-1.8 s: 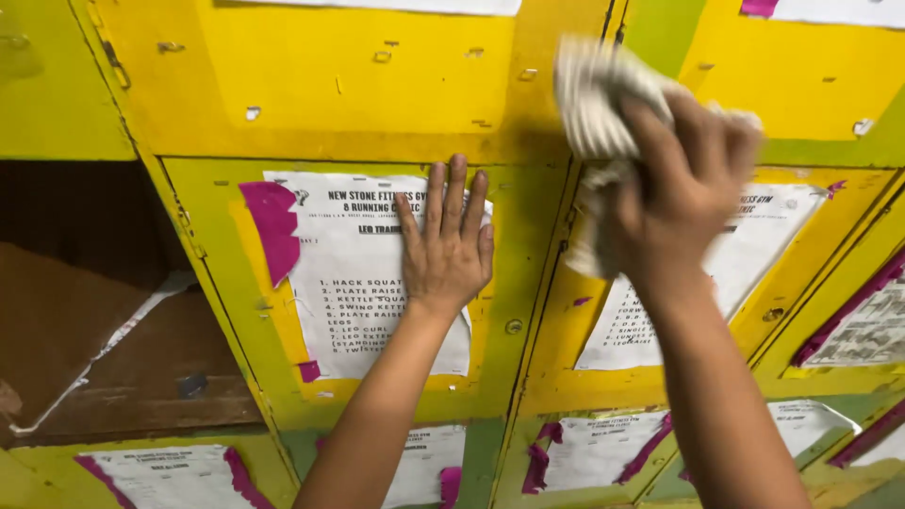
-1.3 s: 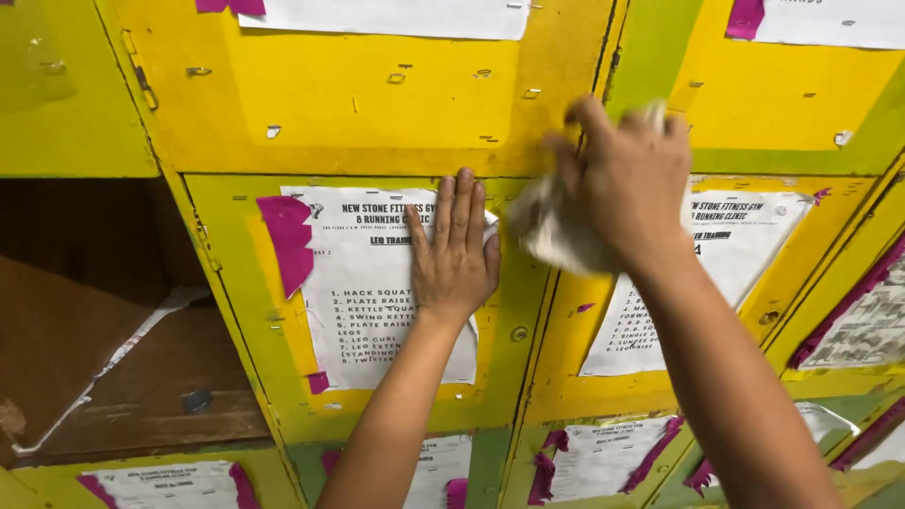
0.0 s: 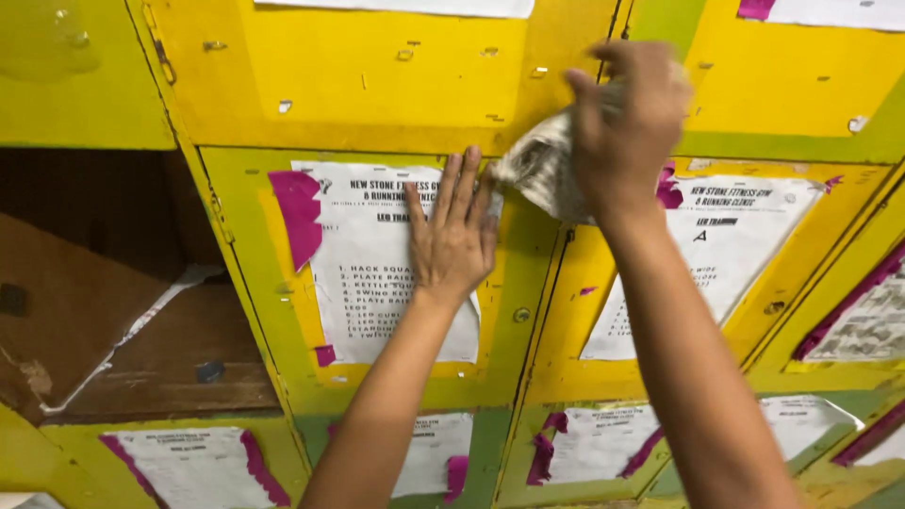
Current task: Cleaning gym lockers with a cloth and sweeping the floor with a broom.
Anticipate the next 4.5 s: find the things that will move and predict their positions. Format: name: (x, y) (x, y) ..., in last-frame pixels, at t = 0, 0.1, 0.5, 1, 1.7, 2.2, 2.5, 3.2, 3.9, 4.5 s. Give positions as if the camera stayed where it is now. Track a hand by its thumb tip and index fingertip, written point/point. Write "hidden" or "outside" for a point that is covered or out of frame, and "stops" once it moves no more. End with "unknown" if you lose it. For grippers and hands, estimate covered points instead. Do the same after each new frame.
white waffle-weave cloth: (566, 158) (577, 163) (554, 254) (541, 398) (502, 394) (484, 400) (396, 491) outside outside (120, 409)
left hand: (493, 216)/(488, 164) (486, 213)/(486, 163) (480, 220)/(487, 165) (484, 243)/(479, 191) (347, 397)/(302, 368) (337, 429)/(308, 393) (372, 482)/(363, 466) outside (4, 503)/(15, 508) (99, 397)/(120, 397)
right hand: (574, 76)/(597, 59) (578, 157)/(620, 118) (559, 284)/(561, 233) (560, 399)/(555, 379) (498, 410)/(504, 375) (489, 423)/(477, 386) (411, 476)/(397, 455) outside (206, 381)/(201, 366) (139, 378)/(159, 339)

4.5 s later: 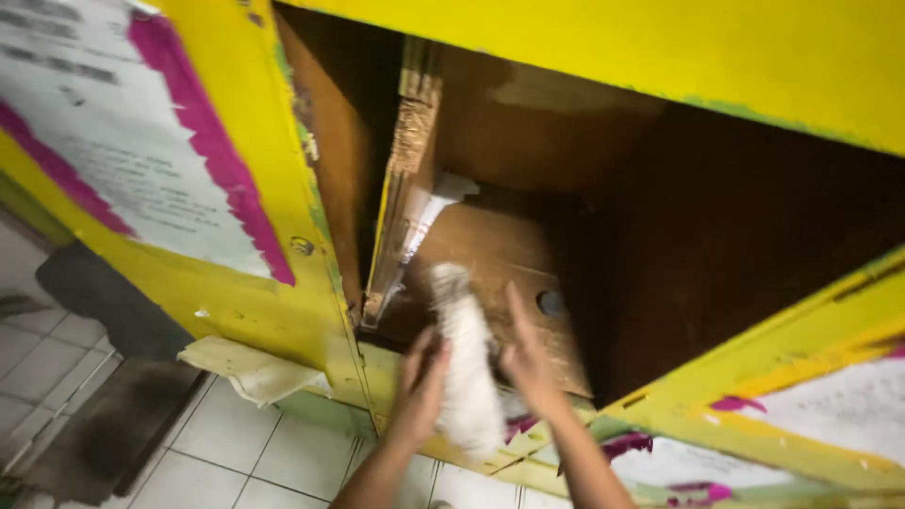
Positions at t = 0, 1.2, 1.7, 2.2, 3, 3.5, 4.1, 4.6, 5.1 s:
white waffle-weave cloth: (464, 365) (374, 324) (406, 354) (354, 206) outside outside outside (313, 123) (291, 276)
left hand: (448, 348)/(456, 347) (300, 347)/(308, 333) (338, 338)/(350, 324) (238, 283)/(237, 242) outside outside (223, 47)/outside (89, 88)/(66, 26) (259, 355)/(258, 327)
right hand: (496, 344)/(509, 299) (379, 237)/(403, 214) (446, 357)/(456, 343) (312, 232)/(299, 181) outside outside (236, 52)/outside (323, 184)/(270, 130) (294, 334)/(270, 283)

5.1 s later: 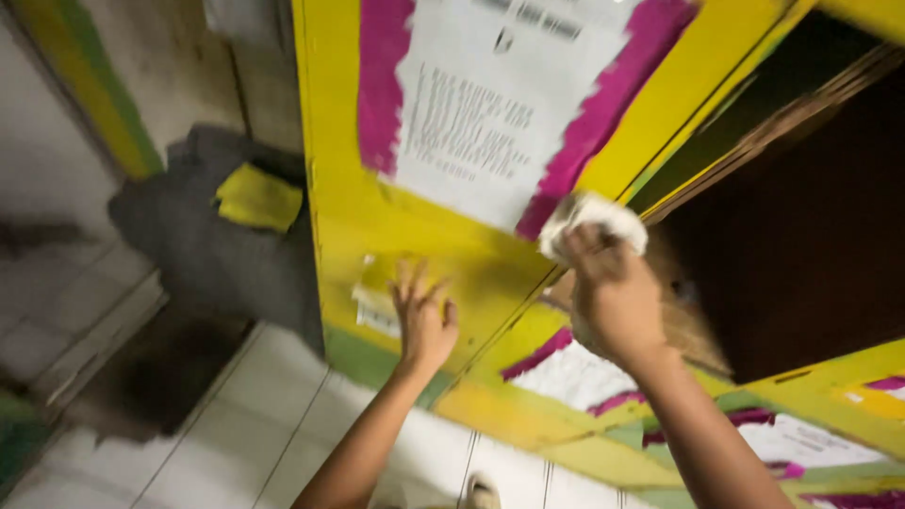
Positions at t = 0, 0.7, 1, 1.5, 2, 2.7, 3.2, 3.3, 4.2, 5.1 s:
white waffle-weave cloth: (591, 226) (366, 244) (496, 263) (483, 257) (534, 456) (540, 431) (670, 461) (711, 504) outside outside
left hand: (449, 303)/(450, 277) (384, 251)/(381, 249) (533, 281)/(487, 262) (513, 290)/(499, 277) (536, 453)/(534, 447) (507, 395)/(508, 390) (671, 477)/(662, 472) (686, 475)/(678, 461) outside outside
right hand: (573, 279)/(574, 230) (567, 396)/(560, 375) (582, 423)/(576, 407) (598, 436)/(593, 419) (550, 441)/(534, 436) (603, 466)/(606, 452) (700, 484)/(686, 470) (735, 503)/(723, 498) (706, 474)/(685, 480) outside

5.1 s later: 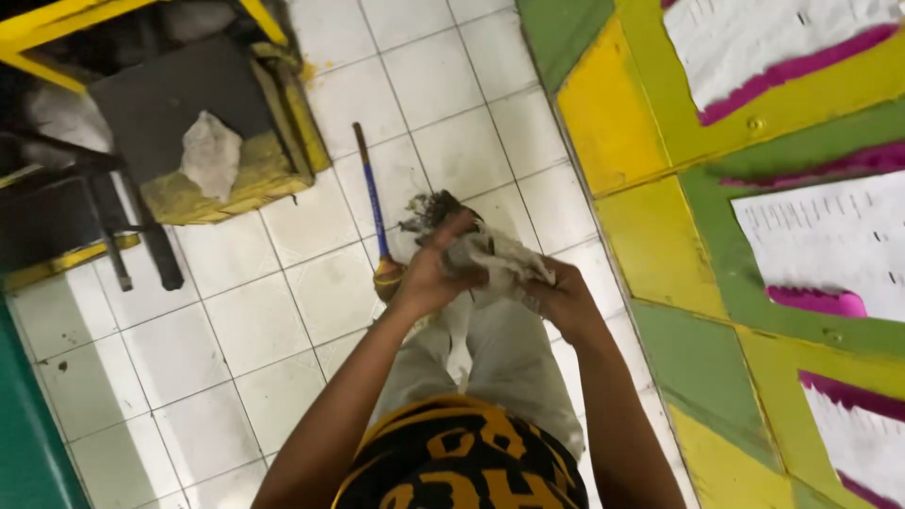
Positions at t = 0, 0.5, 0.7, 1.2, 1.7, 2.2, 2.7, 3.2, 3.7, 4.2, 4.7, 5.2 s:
white waffle-weave cloth: (495, 263) (406, 280) (387, 280) (140, 294) (3, 205) (42, 112) (30, 12) (112, 83) (142, 101) (103, 78) stops
stained grey rag: (211, 154) (211, 154) (211, 154) (211, 154) (211, 154) (211, 154) (211, 154) (211, 154) (212, 158) (167, 120) (188, 99) (199, 113)
left hand: (484, 282)/(467, 218) (388, 299)/(370, 275) (363, 299)/(356, 283) (113, 280)/(107, 266) (12, 240)/(9, 220) (61, 143)/(66, 139) (56, 77)/(56, 73) (129, 122)/(133, 124) (151, 139)/(137, 141) (165, 145)/(187, 154) (166, 114)/(178, 119) (165, 128)/(156, 127)
right hand: (526, 288)/(515, 268) (459, 277)/(458, 263) (440, 265)/(437, 244) (222, 239)/(223, 222) (122, 212)/(131, 189) (140, 124)/(145, 113) (131, 69)/(128, 57) (174, 100)/(177, 96) (213, 145)/(224, 121) (158, 133)/(152, 122) (167, 108)/(177, 93) (183, 84)/(185, 93)

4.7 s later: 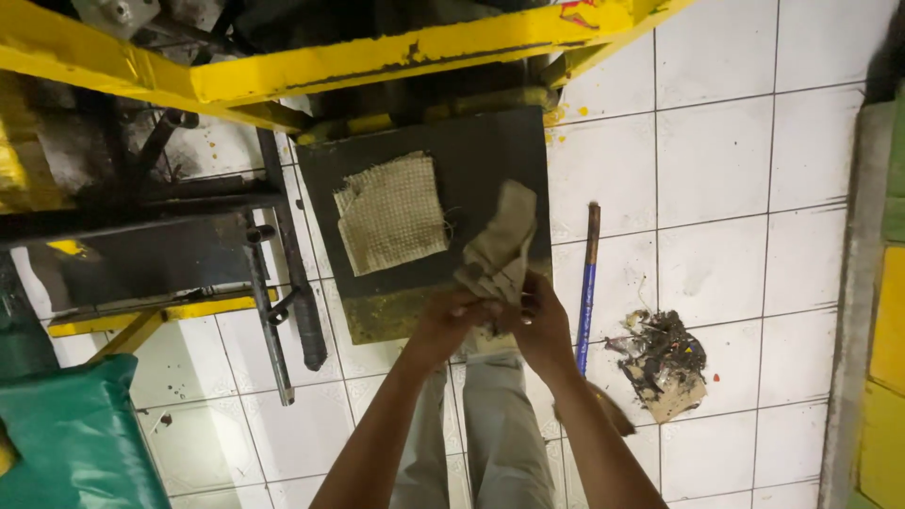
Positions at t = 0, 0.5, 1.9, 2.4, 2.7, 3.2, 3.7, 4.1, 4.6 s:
stained grey rag: (499, 254) (500, 268) (384, 172) (393, 229) (396, 207) (383, 213) stops
blue-handled broom: (584, 318) (584, 318) (584, 318) (584, 318) (584, 318) (584, 318) (584, 322) (582, 346) outside
left hand: (488, 305)/(493, 302) (453, 294)/(424, 271) (347, 186)/(299, 131) (363, 284)/(359, 268) (348, 221)/(325, 221) (577, 244)/(594, 224) (583, 245)/(596, 219) (580, 246)/(591, 217) (586, 294)/(594, 280)
right hand: (505, 308)/(513, 274) (554, 288)/(534, 283) (450, 210)/(418, 175) (429, 300)/(412, 286) (442, 220)/(437, 172) (580, 260)/(588, 249) (578, 241)/(591, 253) (593, 279)/(587, 275) outside

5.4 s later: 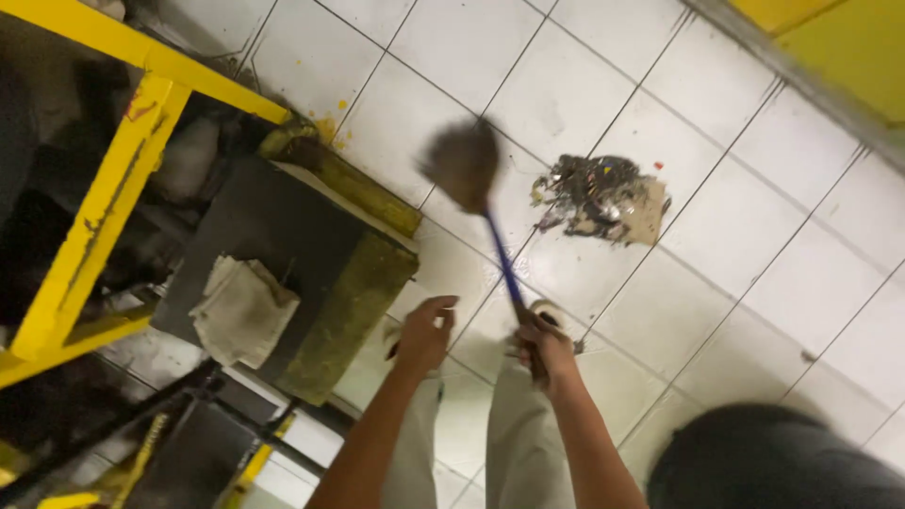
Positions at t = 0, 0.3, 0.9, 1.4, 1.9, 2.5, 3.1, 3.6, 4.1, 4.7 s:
blue-handled broom: (499, 254) (633, 279) (451, 130) (441, 9) (407, 6) outside outside outside outside outside
pile of dirt and cardboard scraps: (604, 199) (659, 219) (650, 208) stops
left hand: (451, 312)/(454, 299) (557, 296)/(557, 282) (505, 169)/(494, 165) (439, 83)/(439, 84) (446, 64)/(439, 86) outside outside outside outside outside
right hand: (525, 330)/(524, 311) (619, 337)/(616, 332) (514, 183)/(503, 174) (432, 87)/(437, 63) (441, 40)/(427, 50) outside outside outside outside outside

